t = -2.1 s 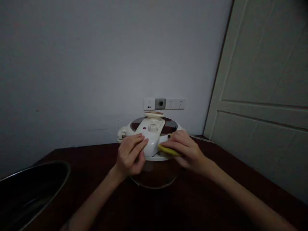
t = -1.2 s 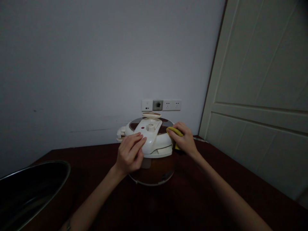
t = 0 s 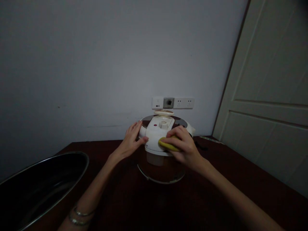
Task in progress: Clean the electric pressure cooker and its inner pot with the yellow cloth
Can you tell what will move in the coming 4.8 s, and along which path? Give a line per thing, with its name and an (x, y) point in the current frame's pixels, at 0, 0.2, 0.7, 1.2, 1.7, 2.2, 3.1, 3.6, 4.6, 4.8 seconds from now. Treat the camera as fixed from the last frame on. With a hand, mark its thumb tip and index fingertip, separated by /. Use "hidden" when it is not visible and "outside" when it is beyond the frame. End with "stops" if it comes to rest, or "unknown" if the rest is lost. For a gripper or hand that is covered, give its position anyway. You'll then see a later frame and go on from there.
yellow cleaning cloth: (169, 146) (168, 149) (173, 144) (168, 135) (149, 146) (156, 154) (203, 211) (189, 207) (201, 217) (202, 209)
left hand: (146, 138)/(144, 122) (147, 140)/(144, 123) (148, 146)/(145, 122) (145, 152)/(144, 124) (145, 152)/(145, 124) (146, 151)/(145, 124) (201, 223)/(189, 177) (184, 199)/(180, 197) (189, 212)/(180, 206) (197, 207)/(183, 187)
right hand: (167, 146)/(161, 144) (166, 148)/(160, 145) (167, 144)/(163, 142) (161, 134)/(159, 133) (148, 147)/(148, 144) (153, 159)/(148, 154) (198, 194)/(191, 192) (197, 225)/(181, 194) (207, 220)/(189, 187) (205, 213)/(196, 197)

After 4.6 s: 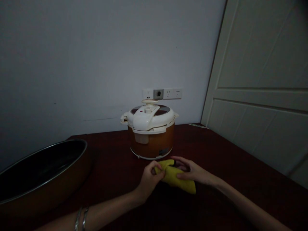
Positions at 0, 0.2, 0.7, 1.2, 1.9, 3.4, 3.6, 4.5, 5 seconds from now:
yellow cleaning cloth: (175, 176) (176, 171) (180, 128) (176, 133) (174, 142) (156, 152) (144, 153) (155, 158) (156, 159)
left hand: (166, 173)/(160, 171) (171, 169)/(164, 158) (132, 125)/(131, 120) (117, 117)/(120, 119) (121, 117)/(126, 119) (122, 117)/(127, 119) unknown
right hand: (179, 176)/(170, 159) (177, 172)/(173, 164) (179, 130)/(182, 120) (178, 127)/(175, 123) (174, 133)/(172, 134) (158, 163)/(149, 162) (140, 165)/(134, 162) (154, 168)/(149, 167) (154, 169)/(150, 166)

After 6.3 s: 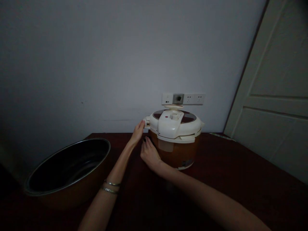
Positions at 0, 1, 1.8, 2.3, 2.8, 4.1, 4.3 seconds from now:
yellow cleaning cloth: (146, 139) (178, 154) (188, 152) (200, 149) (198, 147) (187, 181) (186, 182)
left hand: (144, 121)/(148, 120) (144, 121)/(147, 120) (144, 120)/(147, 120) (144, 120)/(147, 120) (144, 120)/(147, 120) (144, 120)/(146, 121) (142, 119)/(138, 116)
right hand: (143, 151)/(142, 144) (186, 166)/(177, 164) (198, 160)/(189, 160) (199, 152)/(202, 144) (197, 144)/(196, 142) (187, 172)/(185, 168) (188, 180)/(183, 168)

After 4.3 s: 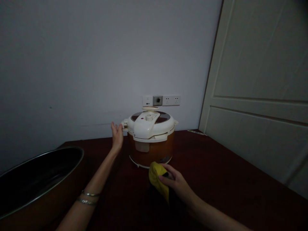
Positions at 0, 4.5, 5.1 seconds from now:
yellow cleaning cloth: (159, 179) (128, 154) (130, 159)
left hand: (119, 123)/(116, 120) (129, 148)/(130, 149) unknown

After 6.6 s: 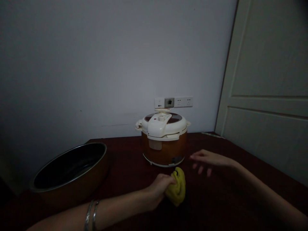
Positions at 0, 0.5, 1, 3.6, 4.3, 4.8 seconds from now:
yellow cleaning cloth: (177, 187) (182, 191) (183, 190) (183, 190) (183, 192) (180, 176)
left hand: (177, 184)/(179, 185) (180, 176)/(187, 178) (137, 117)/(136, 118) (150, 158)/(153, 167) (130, 149)/(132, 150) (128, 143)/(131, 143)
right hand: (192, 158)/(189, 162) (193, 200)/(183, 184) (199, 134)/(197, 132) (193, 139)/(191, 141) (177, 212)/(166, 190) (173, 179)/(168, 172)

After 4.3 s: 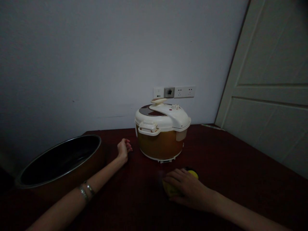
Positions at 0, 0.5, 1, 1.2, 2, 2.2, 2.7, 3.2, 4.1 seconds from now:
yellow cleaning cloth: (179, 184) (177, 168) (187, 161) (181, 164) (181, 164) (182, 168) (178, 173) (170, 175) (178, 167)
left hand: (126, 141)/(128, 142) (125, 135)/(127, 135) (125, 135)/(128, 136) (125, 134)/(128, 136) (133, 163)/(128, 161) (141, 175)/(137, 170) (178, 175)/(174, 174) (170, 183)/(167, 173) (160, 160)/(156, 169)
right hand: (173, 203)/(162, 182) (170, 171)/(165, 164) (178, 162)/(174, 159) (171, 165)/(170, 162) (183, 175)/(178, 158) (180, 175)/(177, 159) (178, 182)/(172, 161) (172, 183)/(169, 175) (175, 163)/(180, 164)

